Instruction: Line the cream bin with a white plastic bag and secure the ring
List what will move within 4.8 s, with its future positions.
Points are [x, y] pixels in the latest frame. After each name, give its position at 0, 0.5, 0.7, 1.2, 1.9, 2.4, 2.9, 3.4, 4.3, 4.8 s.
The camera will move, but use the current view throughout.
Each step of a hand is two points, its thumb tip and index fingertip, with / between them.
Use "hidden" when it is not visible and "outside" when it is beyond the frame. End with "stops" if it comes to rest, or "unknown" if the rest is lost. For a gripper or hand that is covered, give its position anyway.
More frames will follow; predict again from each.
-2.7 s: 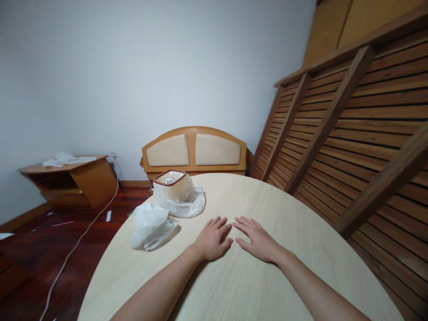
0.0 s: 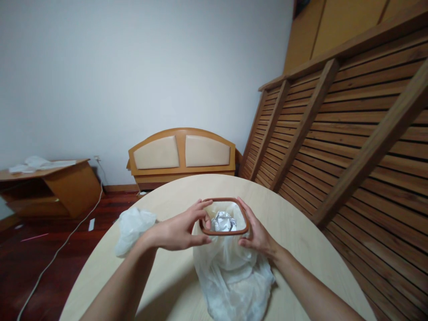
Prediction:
white plastic bag: [231, 272] [227, 275] [227, 275] [227, 273] [227, 273] [227, 275] [225, 278] stops
left hand: [212, 236]/[212, 230] [225, 242]/[223, 208] [225, 238]/[223, 217] [227, 228]/[227, 231] [226, 225]/[225, 229] [225, 234]/[229, 236] [234, 236]/[234, 238] [232, 229]/[234, 233] [227, 241]/[233, 226] [208, 240]/[210, 195]
right hand: [239, 245]/[238, 198] [230, 248]/[233, 203] [234, 241]/[236, 209] [233, 229]/[233, 226] [232, 227]/[236, 206] [226, 236]/[244, 197] [222, 245]/[241, 201] [222, 242]/[236, 201] [235, 239]/[239, 199] [232, 238]/[239, 199]

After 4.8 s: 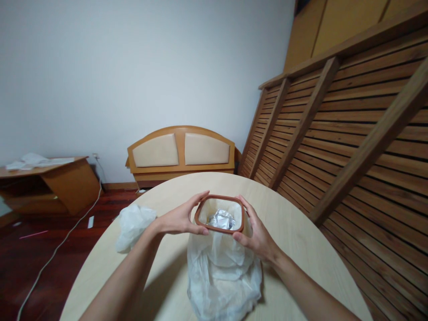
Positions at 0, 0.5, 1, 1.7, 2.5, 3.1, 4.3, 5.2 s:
cream plastic bin: [223, 234] [222, 234] [223, 234] [225, 234] [223, 229] [224, 227] [217, 210] [215, 208]
white plastic bag: [224, 271] [224, 271] [224, 271] [224, 270] [223, 264] [226, 260] [216, 238] [220, 226]
brown rectangular ring: [220, 214] [220, 213] [221, 211] [234, 200] [257, 200] [266, 203] stops
left hand: [208, 235]/[210, 192] [209, 235]/[212, 191] [211, 231]/[214, 190] [215, 225]/[211, 214] [217, 226]/[213, 228] [220, 224]/[215, 225] [211, 208]/[211, 206] [209, 245]/[208, 243]
right hand: [232, 234]/[239, 196] [232, 235]/[239, 195] [235, 238]/[237, 203] [244, 223]/[251, 211] [254, 206]/[263, 209] [261, 210]/[271, 212] [237, 248]/[236, 251] [246, 217]/[244, 212]

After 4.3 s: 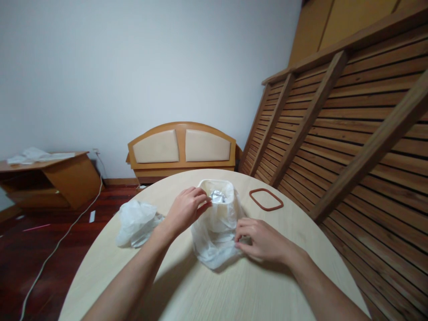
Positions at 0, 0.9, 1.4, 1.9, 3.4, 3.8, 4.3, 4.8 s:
white plastic bag: [217, 235] [221, 222] [218, 227] [218, 227] [219, 220] [221, 218] [220, 220] [219, 227]
left hand: [212, 204]/[211, 203] [209, 242]/[208, 239] [205, 236]/[208, 238] [207, 237]/[210, 238] [196, 227]/[197, 205] [198, 229]/[200, 206] stops
right hand: [237, 245]/[236, 247] [247, 214]/[245, 209] [237, 227]/[234, 218] [232, 231]/[231, 233] [241, 214]/[238, 215] [244, 208]/[239, 205] [234, 211]/[228, 200] [233, 218]/[231, 217]

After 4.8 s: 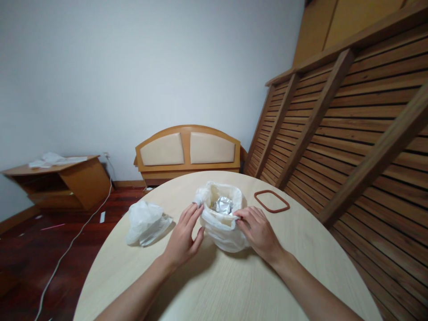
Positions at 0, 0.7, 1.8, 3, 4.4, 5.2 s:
cream plastic bin: [222, 212] [221, 222] [219, 227] [221, 231] [215, 226] [211, 213]
white plastic bag: [223, 226] [224, 237] [223, 238] [229, 229] [235, 224] [223, 223]
left hand: [201, 227]/[204, 207] [199, 229]/[208, 223] [210, 245]/[218, 239] [206, 234]/[213, 230] [207, 239]/[217, 233] [194, 220]/[200, 217]
right hand: [236, 218]/[234, 217] [246, 219]/[242, 217] [232, 234]/[230, 236] [259, 214]/[253, 219] [260, 208]/[255, 198] [251, 215]/[239, 213]

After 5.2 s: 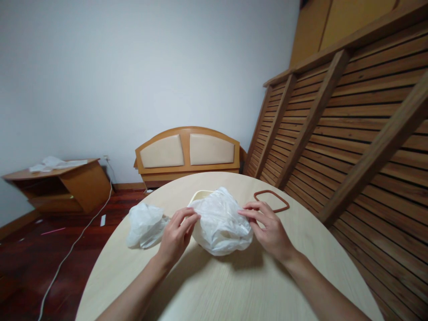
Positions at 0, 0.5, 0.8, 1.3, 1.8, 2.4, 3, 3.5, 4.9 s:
left hand: [194, 221]/[200, 217] [192, 220]/[199, 217] [191, 218]/[198, 215] [209, 246]/[212, 233] [203, 234]/[210, 236] [193, 225]/[206, 219] [194, 225]/[207, 217] [196, 224]/[207, 212] [194, 219]/[191, 224]
right hand: [249, 215]/[238, 214] [248, 222]/[243, 225] [248, 230]/[241, 234] [241, 233]/[237, 236] [250, 216]/[236, 208] [247, 228]/[244, 228] [244, 216]/[234, 207] [248, 216]/[244, 217] [237, 236]/[234, 238]

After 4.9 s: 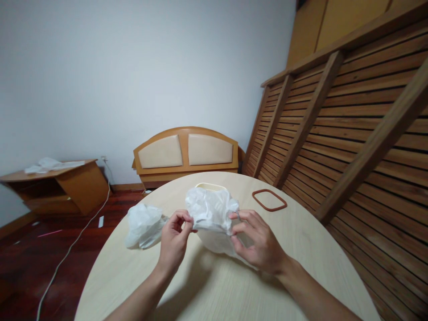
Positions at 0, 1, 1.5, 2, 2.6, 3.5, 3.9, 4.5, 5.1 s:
cream plastic bin: [211, 203] [211, 203] [211, 203] [211, 203] [211, 203] [205, 207] [194, 200] [197, 202] [201, 204]
white plastic bag: [214, 219] [217, 224] [214, 216] [213, 216] [227, 225] [247, 211] [243, 207] [243, 223] [238, 223]
left hand: [193, 218]/[190, 222] [192, 226]/[197, 226] [218, 247]/[223, 242] [217, 243]/[220, 248] [211, 239]/[212, 221] [197, 213]/[198, 209] [192, 215]/[197, 212] [196, 223]/[203, 221] [197, 226]/[203, 225]
right hand: [235, 234]/[232, 235] [243, 234]/[243, 238] [230, 244]/[228, 246] [230, 244]/[230, 247] [254, 212]/[255, 210] [300, 190]/[303, 187] [300, 189]/[303, 190] [261, 203]/[261, 190] [243, 234]/[233, 207]

